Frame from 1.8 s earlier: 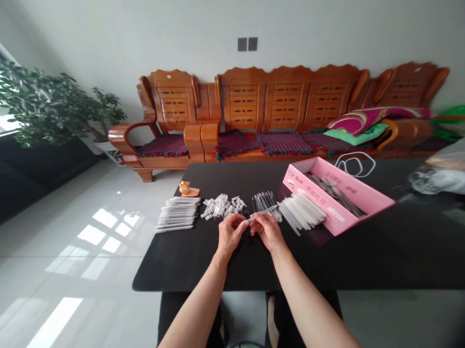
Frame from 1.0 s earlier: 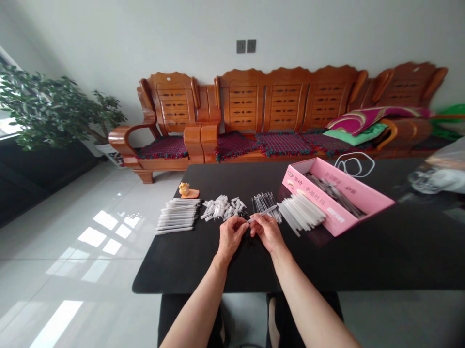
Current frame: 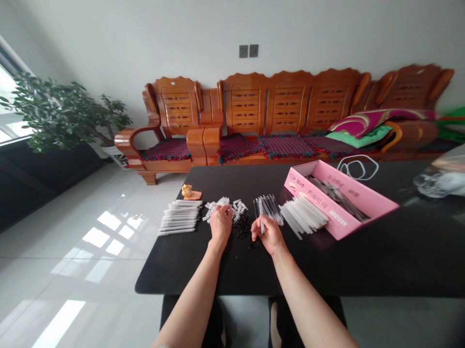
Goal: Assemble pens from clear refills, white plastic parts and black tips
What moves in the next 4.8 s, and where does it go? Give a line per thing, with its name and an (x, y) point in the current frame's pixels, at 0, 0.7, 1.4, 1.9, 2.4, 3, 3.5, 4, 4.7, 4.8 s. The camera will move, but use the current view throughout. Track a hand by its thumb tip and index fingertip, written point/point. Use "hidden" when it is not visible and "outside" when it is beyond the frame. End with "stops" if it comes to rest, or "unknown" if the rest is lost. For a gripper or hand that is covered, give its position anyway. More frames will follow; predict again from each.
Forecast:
translucent white pen: (262, 219) (251, 222) (246, 223) (245, 222) (246, 220) (181, 208) hidden hidden hidden hidden
small white pen cap: (223, 208) (224, 209) (232, 212) (233, 214) (235, 213) hidden hidden hidden hidden hidden
left hand: (232, 211)/(233, 210) (227, 208)/(228, 205) (232, 211)/(232, 213) (236, 212)/(235, 214) (239, 212)/(237, 213) (175, 207)/(174, 208) (166, 210)/(165, 209) (192, 209)/(191, 205) (223, 215)/(226, 213) (223, 215)/(226, 213)
right hand: (262, 215)/(261, 227) (252, 224)/(247, 217) (250, 225)/(246, 222) (253, 224)/(249, 226) (255, 223)/(252, 225) (257, 219)/(249, 224) (257, 219)/(250, 225) (256, 219)/(249, 225) (292, 230)/(295, 233) (291, 230)/(294, 234)

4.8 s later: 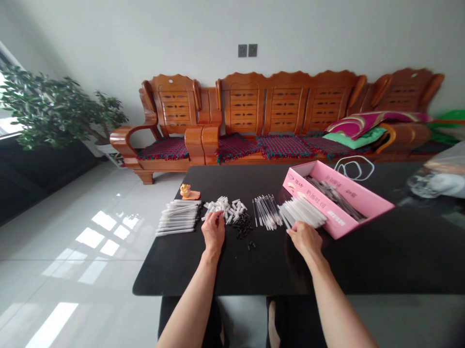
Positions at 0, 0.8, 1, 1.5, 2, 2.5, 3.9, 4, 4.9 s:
translucent white pen barrel: (286, 221) (277, 220) (277, 220) (277, 220) (276, 219) (252, 223) (270, 220) (268, 221) (275, 222)
thin clear pen refill: hidden hidden (257, 210) (250, 203) (232, 206) (218, 206) (254, 223) (260, 225) hidden
left hand: (222, 214)/(225, 213) (255, 214)/(254, 213) (252, 212)/(252, 211) (248, 209)/(248, 209) (236, 212)/(235, 207) (225, 208)/(225, 209) (253, 225)/(256, 221) (255, 223)/(258, 217) (253, 231)/(256, 227)
right hand: (289, 230)/(292, 233) (277, 223)/(278, 228) (277, 223)/(277, 228) (277, 222)/(277, 227) (273, 222)/(273, 224) (255, 231)/(255, 233) (269, 223)/(269, 221) (264, 226)/(264, 224) (273, 223)/(273, 219)

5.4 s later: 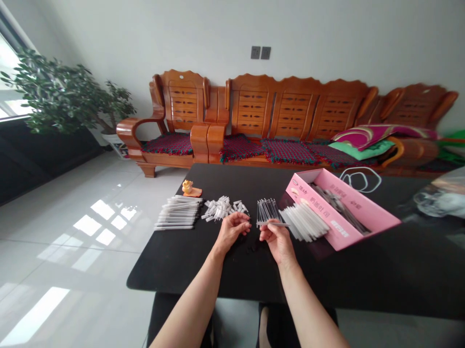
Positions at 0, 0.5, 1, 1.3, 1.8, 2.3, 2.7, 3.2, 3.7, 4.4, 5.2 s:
left hand: (250, 223)/(249, 219) (249, 221)/(251, 221) (251, 223)/(250, 222) (251, 224)/(250, 223) (252, 225)/(250, 224) (253, 225)/(251, 224) (250, 222)/(248, 230) (249, 221)/(249, 229) (250, 221)/(249, 229) (251, 223)/(249, 220) (252, 224)/(250, 224)

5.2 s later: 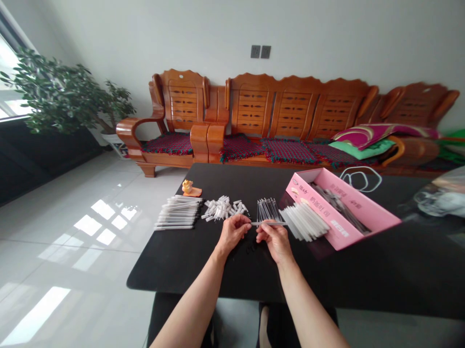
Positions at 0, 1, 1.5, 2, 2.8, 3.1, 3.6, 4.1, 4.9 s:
translucent white pen barrel: (269, 223) (269, 223) (267, 223) (268, 224) (262, 226) (253, 220) (248, 225) stops
small white pen cap: hidden hidden hidden (215, 210) (212, 212) (225, 209) (233, 215) (235, 215) (237, 214)
small black pen tip: (251, 223) (252, 224) (250, 226) (257, 239) hidden hidden hidden hidden hidden
left hand: (252, 224)/(250, 223) (253, 224)/(251, 225) (251, 223)/(248, 228) (219, 212)/(221, 210) (215, 211)/(216, 211) (227, 208)/(229, 208) (231, 210)/(234, 212) (236, 213)/(239, 211) (241, 214)/(243, 210)
right hand: (263, 225)/(262, 224) (263, 225)/(262, 223) (263, 226)/(262, 224) (265, 226)/(265, 227) (263, 226)/(257, 225) (259, 228)/(253, 228) (256, 232)/(251, 231) (255, 230)/(250, 231) (257, 229)/(251, 235)

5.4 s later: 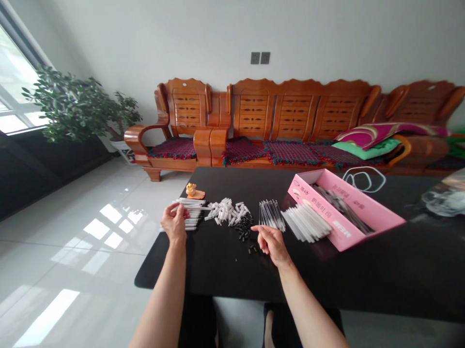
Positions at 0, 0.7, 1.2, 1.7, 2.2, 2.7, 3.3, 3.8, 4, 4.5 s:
thin clear pen refill: hidden hidden hidden hidden hidden hidden hidden (263, 214) (262, 214) (248, 216)
left hand: (182, 205)/(179, 203) (178, 212)/(172, 207) (182, 209)/(181, 204) (212, 216)/(214, 214) (212, 216)/(215, 215) (227, 217)/(229, 215) (272, 215)/(262, 215) (265, 216)/(262, 215) (262, 214)/(261, 215) (245, 220)/(247, 219)
right hand: (260, 228)/(252, 229) (260, 228)/(252, 229) (260, 228)/(252, 231) (284, 227)/(281, 226) (293, 230)/(293, 233) (287, 231)/(287, 238) (286, 230)/(287, 238) (286, 230)/(286, 237) (286, 230)/(286, 236) (282, 226)/(283, 224)

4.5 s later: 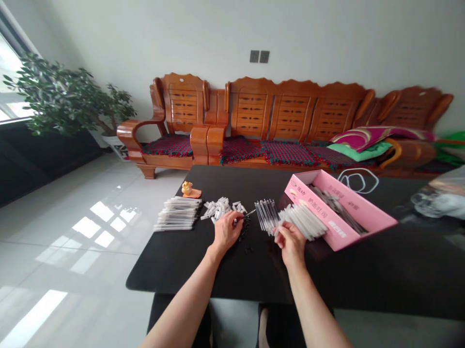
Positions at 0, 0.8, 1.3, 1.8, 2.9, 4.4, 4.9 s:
translucent white pen barrel: (280, 224) (276, 223) (274, 227) (280, 225) (277, 225) (271, 226) (271, 226)
small white pen cap: hidden hidden hidden (227, 216) (229, 217) (254, 226) (254, 226)
left hand: (242, 220)/(244, 219) (249, 227)/(252, 227) (255, 230)/(257, 216) (231, 216)/(234, 214) (233, 217)/(233, 215) (255, 226)/(252, 226) (255, 227)/(252, 227)
right hand: (279, 226)/(280, 224) (274, 225)/(275, 222) (272, 227)/(271, 224) (279, 226)/(279, 222) (274, 227)/(274, 223) (269, 227)/(268, 223) (269, 226)/(268, 223)

